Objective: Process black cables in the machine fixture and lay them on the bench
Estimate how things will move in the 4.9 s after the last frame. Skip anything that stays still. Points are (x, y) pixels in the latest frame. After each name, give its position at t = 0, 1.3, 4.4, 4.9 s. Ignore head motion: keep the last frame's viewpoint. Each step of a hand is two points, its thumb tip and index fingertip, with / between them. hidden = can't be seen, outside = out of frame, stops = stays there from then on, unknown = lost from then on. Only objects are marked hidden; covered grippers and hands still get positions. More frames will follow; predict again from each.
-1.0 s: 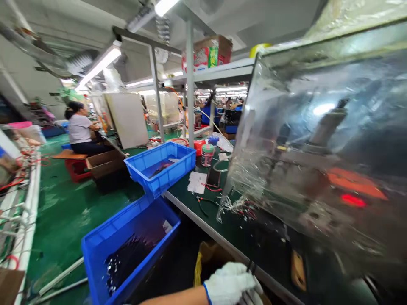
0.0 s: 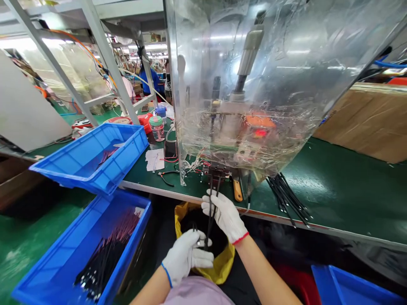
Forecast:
bunch of black cables with red wire ends: (195, 230) (187, 225) hidden hidden
pair of black cables: (211, 212) (215, 202) (212, 204) (212, 204)
left hand: (200, 232)/(202, 238) (192, 229)/(195, 235) unknown
right hand: (210, 197)/(209, 192) (211, 183)/(210, 191) unknown

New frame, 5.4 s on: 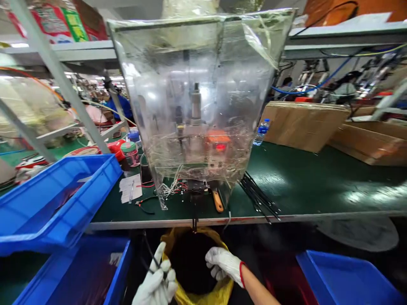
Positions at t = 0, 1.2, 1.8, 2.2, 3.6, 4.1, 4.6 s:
bunch of black cables with red wire ends: (151, 257) (186, 231) (174, 238) (167, 295) (171, 265) (169, 263) (167, 279)
pair of black cables: hidden hidden hidden (197, 231) (199, 219) (197, 221) (195, 218)
left hand: (166, 269)/(164, 249) (202, 232)/(207, 232) (198, 250)/(203, 257) (181, 284)/(183, 297) (180, 256)/(184, 257) (179, 256)/(184, 257) (185, 303)/outside
right hand: (205, 257)/(209, 260) (251, 166)/(251, 175) unknown

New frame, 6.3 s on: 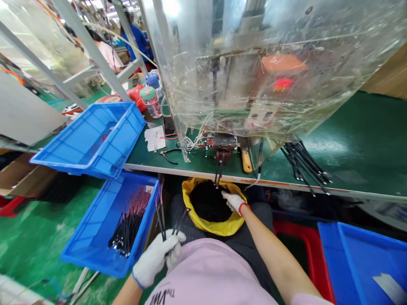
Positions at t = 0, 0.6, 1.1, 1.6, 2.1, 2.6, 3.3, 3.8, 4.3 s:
bunch of black cables with red wire ends: (163, 224) (181, 223) (161, 220) (195, 182) (202, 177) (203, 177) (189, 229) (200, 207) (201, 205)
pair of black cables: hidden hidden hidden hidden (295, 145) (349, 151) (222, 194) (225, 189) (221, 187)
left hand: (179, 236)/(182, 241) (194, 238)/(189, 249) (169, 235)/(171, 231) (208, 179)/(209, 172) (225, 183)/(224, 182) (225, 187)/(230, 187) (200, 228)/(201, 236) (212, 206)/(217, 208) (213, 203)/(218, 204)

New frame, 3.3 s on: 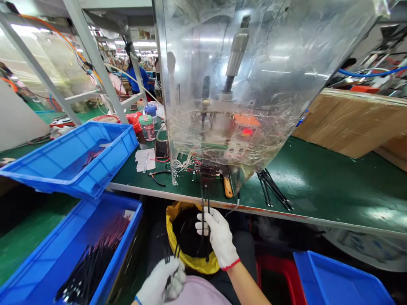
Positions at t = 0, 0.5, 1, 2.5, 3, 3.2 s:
bunch of black cables with red wire ends: (170, 258) (185, 230) (185, 228) (176, 232) (175, 235) (170, 241)
pair of black cables: (205, 216) (208, 211) (205, 209) (206, 200) (206, 200) (205, 197)
left hand: (182, 256)/(182, 267) (196, 229)/(201, 231) (197, 226)/(201, 227) (186, 229)/(191, 228) (185, 234)/(190, 236) (181, 252)/(186, 258)
right hand: (204, 210)/(204, 209) (206, 191)/(208, 190) (205, 191)/(201, 198) (204, 181)/(200, 190) (204, 182)/(199, 189) (202, 206)/(194, 221)

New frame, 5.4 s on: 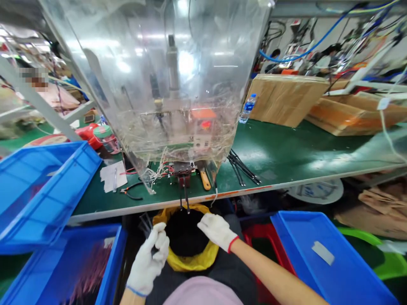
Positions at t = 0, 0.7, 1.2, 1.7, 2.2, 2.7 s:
bunch of black cables with red wire ends: (149, 230) (167, 205) (168, 205) (164, 251) (166, 240) (164, 240)
pair of black cables: (184, 197) (184, 197) (184, 195) (186, 230) hidden hidden
pair of black cables: hidden (232, 156) (226, 166) (214, 186) (186, 208) (187, 201)
left hand: (160, 229)/(162, 226) (187, 207)/(189, 200) (190, 209)/(195, 209) (182, 263)/(185, 273) (178, 235)/(182, 235) (173, 233)/(177, 231)
right hand: (199, 224)/(201, 229) (230, 159)/(235, 159) unknown

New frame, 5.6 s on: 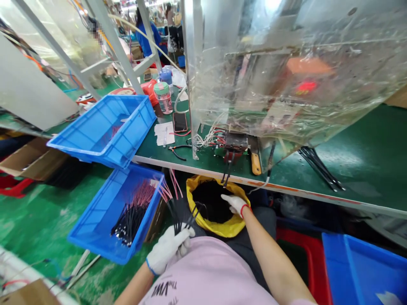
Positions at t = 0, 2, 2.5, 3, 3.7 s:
bunch of black cables with red wire ends: (177, 216) (124, 218) hidden hidden hidden
pair of black cables: (227, 172) (227, 172) (227, 172) (230, 173) (216, 207)
left hand: (190, 230)/(191, 235) (134, 230)/(131, 224) (223, 173)/(222, 167) (243, 187)/(242, 191) (207, 235)/(205, 246)

